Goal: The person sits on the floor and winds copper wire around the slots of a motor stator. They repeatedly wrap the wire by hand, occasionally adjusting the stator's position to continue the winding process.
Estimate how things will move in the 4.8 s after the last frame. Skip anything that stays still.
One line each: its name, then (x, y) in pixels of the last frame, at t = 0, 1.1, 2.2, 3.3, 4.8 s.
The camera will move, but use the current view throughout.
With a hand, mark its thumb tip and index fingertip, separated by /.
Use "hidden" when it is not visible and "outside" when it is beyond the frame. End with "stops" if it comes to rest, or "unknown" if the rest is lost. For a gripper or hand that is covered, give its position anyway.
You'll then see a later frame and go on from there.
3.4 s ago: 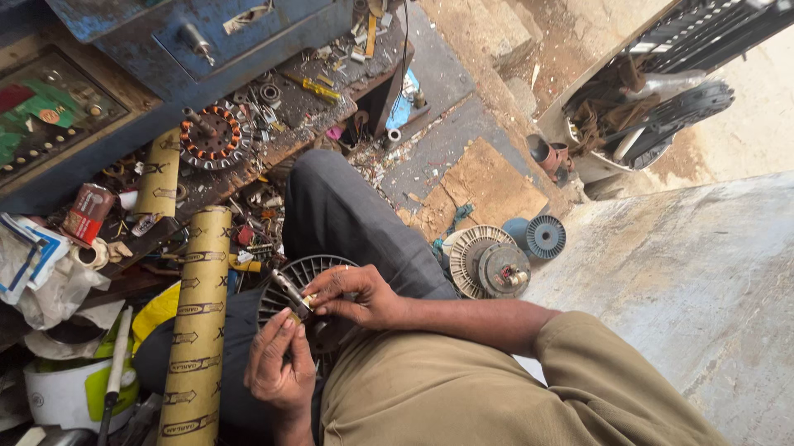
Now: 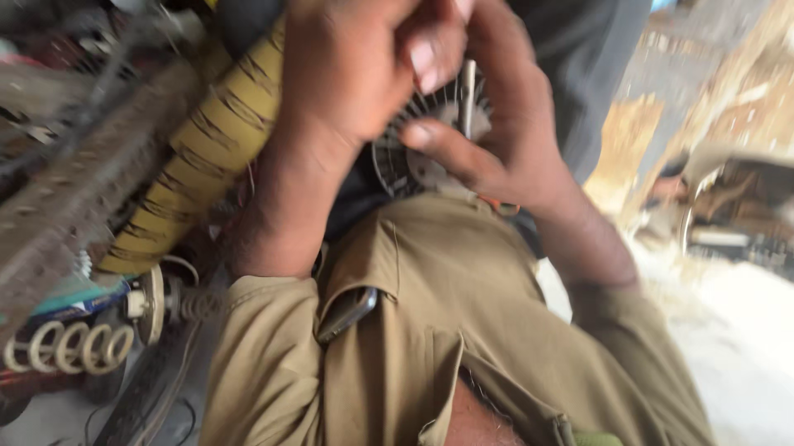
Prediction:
thin copper wire: hidden (504, 103) (528, 136) (562, 144) (511, 147)
left hand: outside (393, 92)/(388, 93) (507, 142)/(511, 131) (567, 148)/(581, 132) (505, 144)/(502, 139)
right hand: (435, 136)/(480, 27) (598, 118)/(597, 122) (534, 138)/(538, 139) (520, 150)/(515, 146) (507, 171)/(549, 107)

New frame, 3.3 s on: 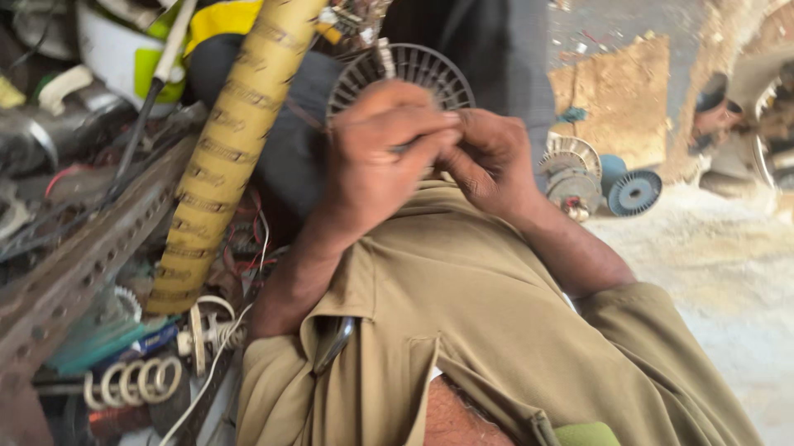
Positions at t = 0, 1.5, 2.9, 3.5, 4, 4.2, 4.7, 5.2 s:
thin copper wire: (457, 124) (415, 141) (435, 120) (452, 145) (445, 155) (443, 153) (424, 148) (422, 141)
left hand: (451, 127)/(449, 109) (409, 140)/(403, 136) (407, 141)/(403, 127) (432, 174)/(424, 137) (431, 163)/(424, 151) (429, 163)/(422, 154) (416, 163)/(409, 156) (412, 154)/(405, 152)
right hand: (432, 141)/(431, 139) (431, 163)/(427, 96) (477, 153)/(462, 101) (500, 129)/(484, 108) (472, 143)/(463, 128) (498, 139)/(470, 113) (450, 181)/(447, 121) (429, 147)/(439, 139)

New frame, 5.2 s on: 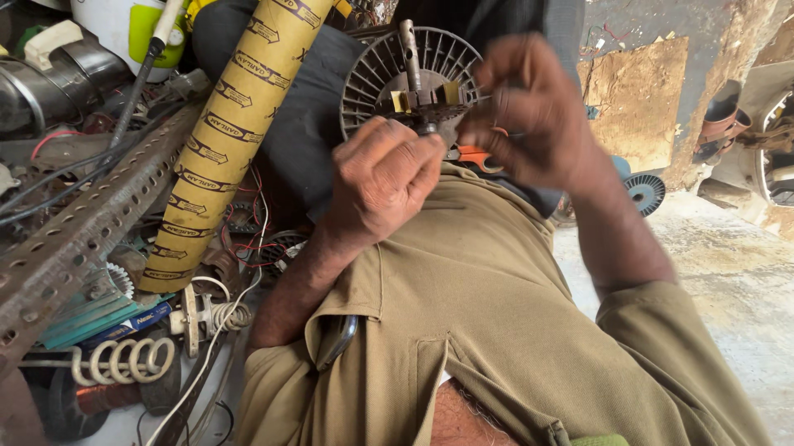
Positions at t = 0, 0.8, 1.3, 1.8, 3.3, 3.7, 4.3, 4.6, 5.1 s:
motor stator with metal shaft: (423, 105) (429, 101) (431, 99) (448, 93) (430, 105) (433, 99) (423, 102) (429, 102) (430, 109)
thin copper wire: (452, 131) (404, 89) (424, 80) hidden (422, 79) (427, 83) (417, 113) (407, 75) (421, 62)
left hand: (438, 144)/(432, 142) (374, 101)/(372, 106) (415, 62)/(405, 61) (462, 47)/(437, 73) (419, 62)/(397, 62) outside/(435, 18) (414, 164)/(403, 171) (393, 55)/(376, 62) (425, 21)/(402, 22)
right hand: (460, 139)/(472, 130) (438, 69)/(447, 72) (440, 66)/(441, 67) (440, 73)/(438, 49) (429, 72)/(440, 70) (429, 72)/(432, 61) (423, 73)/(434, 69) (425, 74)/(436, 67) (432, 71)/(445, 65)

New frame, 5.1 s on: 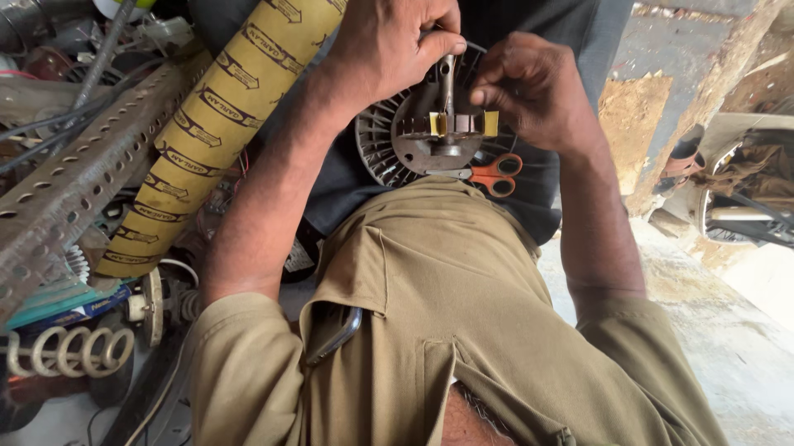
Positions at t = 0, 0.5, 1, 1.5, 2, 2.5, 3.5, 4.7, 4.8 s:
motor stator with metal shaft: (450, 125) (450, 125) (450, 125) (450, 125) (460, 125) (460, 112) (459, 135) stops
thin copper wire: (448, 84) (451, 96) (458, 93) (464, 90) (486, 122) (471, 111) (485, 112) (475, 123) (474, 124)
right hand: (460, 96)/(473, 91) (481, 77)/(482, 71) (481, 225)/(473, 218) (492, 51)/(493, 44) (509, 132)/(518, 120) (483, 115)/(490, 99) (520, 122)/(521, 119) (522, 168)/(516, 160) (504, 125)/(493, 117)

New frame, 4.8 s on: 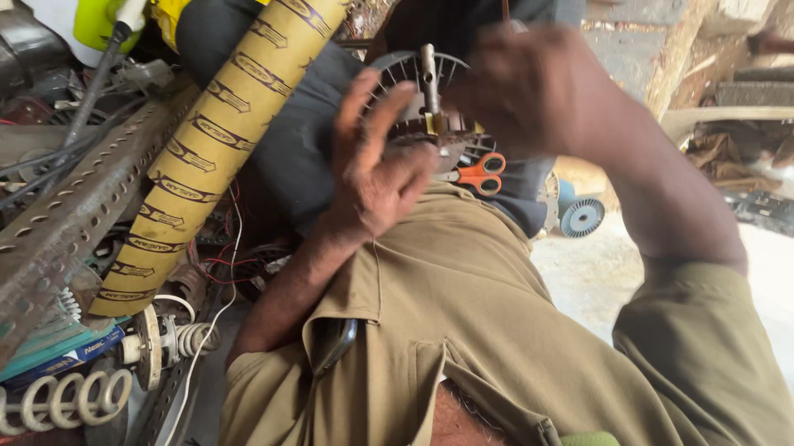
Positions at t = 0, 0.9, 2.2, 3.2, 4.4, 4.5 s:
left hand: (442, 154)/(434, 153) (429, 131)/(416, 125) (408, 124)/(408, 117) (479, 61)/(464, 52) (459, 88)/(456, 75) (443, 94)/(443, 83)
right hand: (475, 120)/(464, 112) (464, 40)/(465, 36) (534, 104)/(537, 100) (570, 41)/(553, 42) (484, 164)/(465, 158) (466, 187)/(464, 182)

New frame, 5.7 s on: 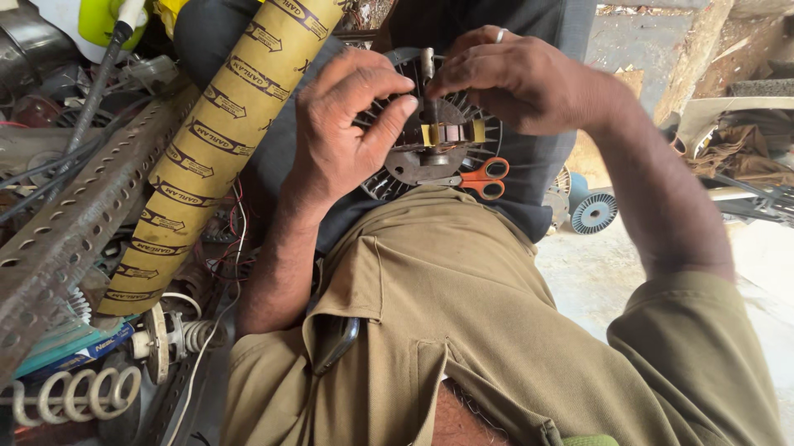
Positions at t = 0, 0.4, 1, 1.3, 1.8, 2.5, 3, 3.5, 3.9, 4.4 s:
motor stator with metal shaft: (437, 136) (437, 136) (437, 136) (437, 136) (444, 132) (509, 176) stops
thin copper wire: (424, 107) (451, 112) (487, 73) (439, 117) (421, 80) hidden hidden hidden hidden hidden
small tan paper note: hidden hidden hidden hidden hidden hidden hidden hidden (765, 90) outside
left hand: (412, 94)/(405, 83) (424, 87)/(418, 86) (421, 58)/(417, 46) (446, 83)/(434, 83) (425, 9)/(428, 3) (387, 80)/(395, 55) (366, 112)/(366, 90) (362, 104)/(371, 86) (363, 103)/(374, 88) (373, 102)/(381, 89)
right hand: (477, 99)/(444, 91) (492, 99)/(478, 95) (507, 52)/(496, 38) (485, 33)/outside (487, 131)/(469, 105) outside unknown

